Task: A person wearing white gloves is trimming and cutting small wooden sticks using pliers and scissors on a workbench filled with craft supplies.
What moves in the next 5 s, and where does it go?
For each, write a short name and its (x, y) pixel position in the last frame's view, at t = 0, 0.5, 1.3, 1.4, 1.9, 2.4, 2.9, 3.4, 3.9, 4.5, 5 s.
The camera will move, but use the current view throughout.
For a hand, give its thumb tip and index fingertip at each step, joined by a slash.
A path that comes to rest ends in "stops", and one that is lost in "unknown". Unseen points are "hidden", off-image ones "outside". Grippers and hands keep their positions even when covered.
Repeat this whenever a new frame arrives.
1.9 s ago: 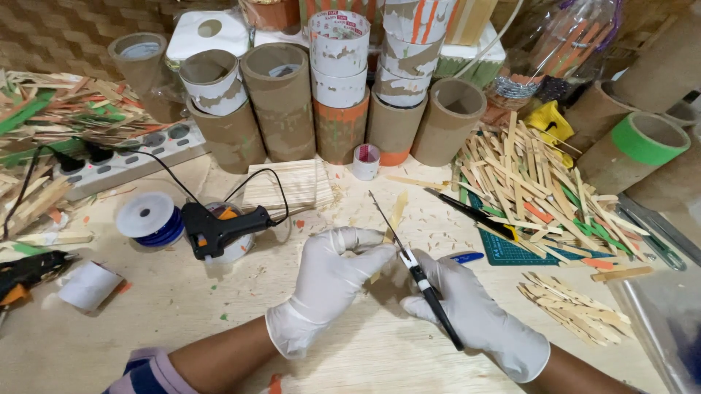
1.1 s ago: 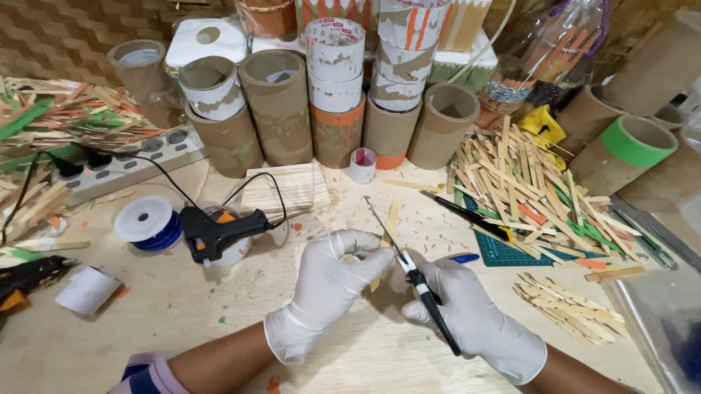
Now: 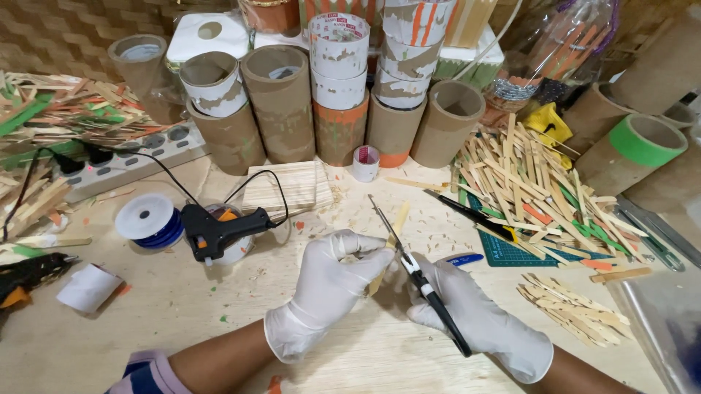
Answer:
black and white scissors: (416, 274) (415, 275) (431, 217) (434, 218) (438, 208) (438, 208) (443, 208) (440, 210) (439, 208) (690, 276) outside
thin wooden craft stick: (390, 246) (392, 249) (340, 204) (344, 210) (345, 204) (350, 212) (349, 211) (348, 216) (349, 217) (372, 224) (500, 266)
blue-handled cutting pliers: (457, 262) (457, 262) (457, 262) (457, 262) (457, 262) (437, 263) (427, 271) stops
left hand: (391, 251)/(395, 264) (391, 255)/(395, 265) (342, 211)/(336, 204) (346, 215)/(339, 207) (348, 212)/(342, 203) (351, 217)/(346, 208) (351, 216)/(347, 208) (351, 221)/(348, 213) (352, 222)/(349, 215) (371, 228)/(369, 222) (498, 276)/(499, 270)
right hand: (409, 310)/(408, 297) (417, 318)/(415, 314) (434, 250)/(452, 225) (447, 244)/(461, 217) (439, 298)/(451, 260) (421, 268)/(439, 249) (435, 235)/(448, 220) (447, 233)/(461, 211) (456, 227)/(465, 213) (698, 318)/outside outside

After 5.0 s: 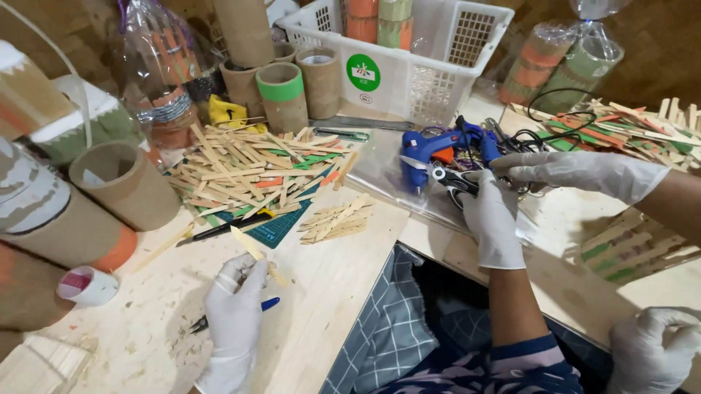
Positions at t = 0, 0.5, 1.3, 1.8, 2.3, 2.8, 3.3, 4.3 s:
black and white scissors: (447, 176) (442, 194) hidden hidden hidden hidden hidden hidden
thin wooden craft stick: (259, 255) (221, 261) (127, 331) (116, 339) (176, 317) (140, 314) (121, 326) (128, 326)
blue-handled cutting pliers: (228, 316) (228, 316) (206, 300) (177, 271) (179, 280) (186, 287) (180, 322) (190, 315)
left hand: (263, 263)/(262, 257) (232, 264)/(220, 251) (131, 337)/(116, 335) (119, 343)/(110, 341) (179, 331)/(159, 323) (160, 340)/(146, 335) (152, 349)/(140, 345) (150, 355)/(146, 343)
right hand: (462, 195)/(468, 181) (336, 182)/(346, 168) (231, 313)/(215, 285) (175, 295)/(166, 276) (163, 329)/(166, 300) (177, 312)/(170, 301) (176, 344)/(161, 332) (186, 332)/(176, 328)

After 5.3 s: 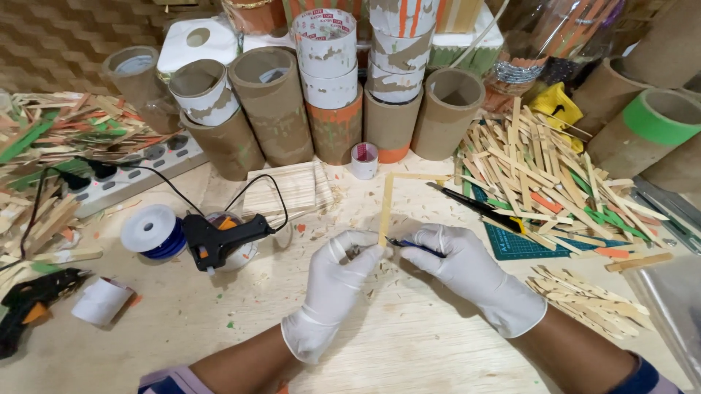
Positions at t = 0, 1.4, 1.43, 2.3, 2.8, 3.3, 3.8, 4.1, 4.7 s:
thin wooden craft stick: (386, 217) (411, 237) (411, 237) (380, 229) (387, 234) (388, 236) (389, 235) (390, 237) (386, 253)
blue-handled cutting pliers: (416, 247) (436, 225) (436, 225) (414, 242) (416, 245) (419, 245) (418, 249) (419, 248) (420, 255)
left hand: (386, 249)/(387, 246) (398, 277)/(401, 258) (400, 277)/(401, 257) (385, 252)/(378, 231) (391, 258)/(387, 238) (388, 257)/(385, 236) (387, 259)/(384, 237) (386, 261)/(386, 240) (385, 254)/(384, 251)
right hand: (404, 254)/(405, 255) (405, 236)/(412, 229) (406, 237)/(413, 231) (400, 255)/(406, 244) (401, 256)/(406, 248) (403, 252)/(419, 253) (402, 255)/(419, 259) (405, 254)/(419, 263) (404, 265)/(415, 250)

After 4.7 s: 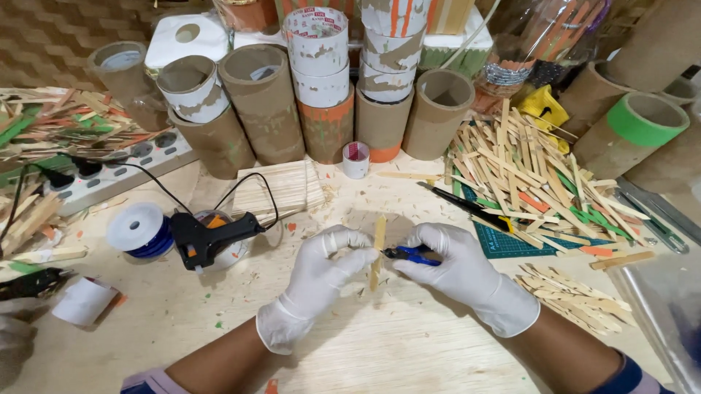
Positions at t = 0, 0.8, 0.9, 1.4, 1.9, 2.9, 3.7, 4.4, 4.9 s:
thin wooden craft stick: (377, 252) (372, 244) (372, 242) (389, 260) (387, 261) (377, 248) (354, 237) (339, 207) (365, 217)
blue-handled cutting pliers: (411, 254) (411, 232) (413, 232) (413, 242) (415, 243) (421, 232) (407, 250) (386, 279) (401, 257)
left hand: (376, 252)/(375, 249) (373, 244)/(367, 240) (376, 248)/(370, 243) (385, 265)/(388, 250) (387, 270)/(390, 259) (368, 256)/(367, 249) (375, 252)/(380, 243) (349, 234)/(352, 231) (361, 247)/(360, 243)
right hand: (395, 263)/(405, 248) (401, 241)/(405, 231) (396, 245)/(397, 232) (395, 252)/(400, 254) (396, 250)/(393, 246) (406, 240)/(405, 233) (392, 250)/(393, 253) (377, 294)/(356, 260) (386, 266)/(396, 255)

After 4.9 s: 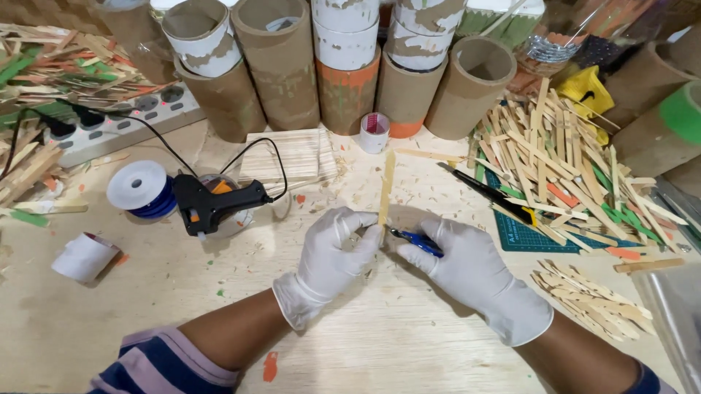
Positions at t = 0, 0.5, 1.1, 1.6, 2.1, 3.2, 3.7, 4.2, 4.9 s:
thin wooden craft stick: (386, 196) (387, 199) (388, 200) (387, 201) (401, 220) (420, 237) (405, 233) (401, 249) (379, 241)
blue-handled cutting pliers: (417, 241) (418, 240) (418, 243) (421, 239) (428, 245) (455, 213) (441, 223) (432, 237) (419, 239)
left hand: (378, 228)/(378, 224) (379, 232)/(377, 228) (383, 234)/(383, 233) (390, 235)/(380, 228) (401, 254)/(398, 256) (410, 274)/(412, 256) (401, 263)/(401, 252) (401, 243)/(399, 226) (377, 227)/(381, 224)
right hand: (401, 250)/(412, 239) (400, 247)/(409, 239) (403, 248)/(411, 248) (405, 244)/(424, 239) (409, 255)/(436, 234) (407, 229)/(421, 228) (412, 235)/(417, 226) (392, 245)/(401, 239) (400, 250)/(406, 243)

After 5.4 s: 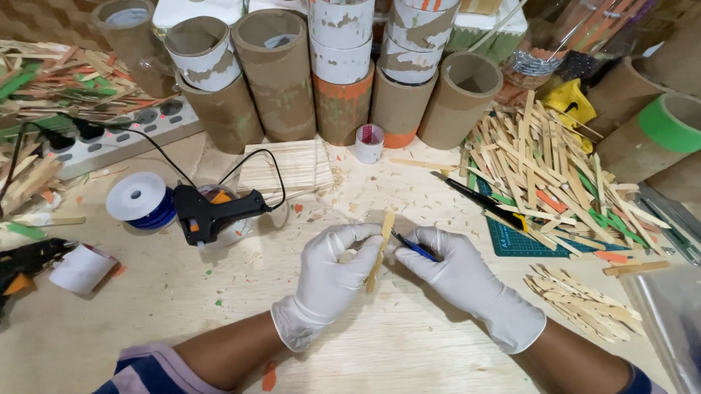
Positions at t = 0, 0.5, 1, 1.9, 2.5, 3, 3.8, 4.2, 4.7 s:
thin wooden craft stick: (380, 251) (379, 252) (382, 254) (389, 266) (385, 272) (394, 235) (375, 232) (373, 228) (378, 231)
blue-handled cutting pliers: (416, 248) (413, 252) (415, 251) (423, 249) (437, 219) (455, 205) (448, 236) (437, 247) (426, 248)
left hand: (377, 239)/(378, 232) (376, 241)/(373, 228) (382, 243)/(378, 229) (388, 245)/(385, 242) (388, 251)/(386, 244) (358, 204)/(357, 190) (398, 239)/(393, 239) (385, 239)/(382, 241) (392, 244)/(393, 247)
right hand: (398, 253)/(397, 253) (384, 255)/(387, 255) (391, 256)/(389, 257) (406, 251)/(422, 238) (410, 235)/(410, 225) (426, 215)/(429, 215) (405, 240)/(408, 239) (402, 257)/(411, 241) (392, 262)/(398, 255)

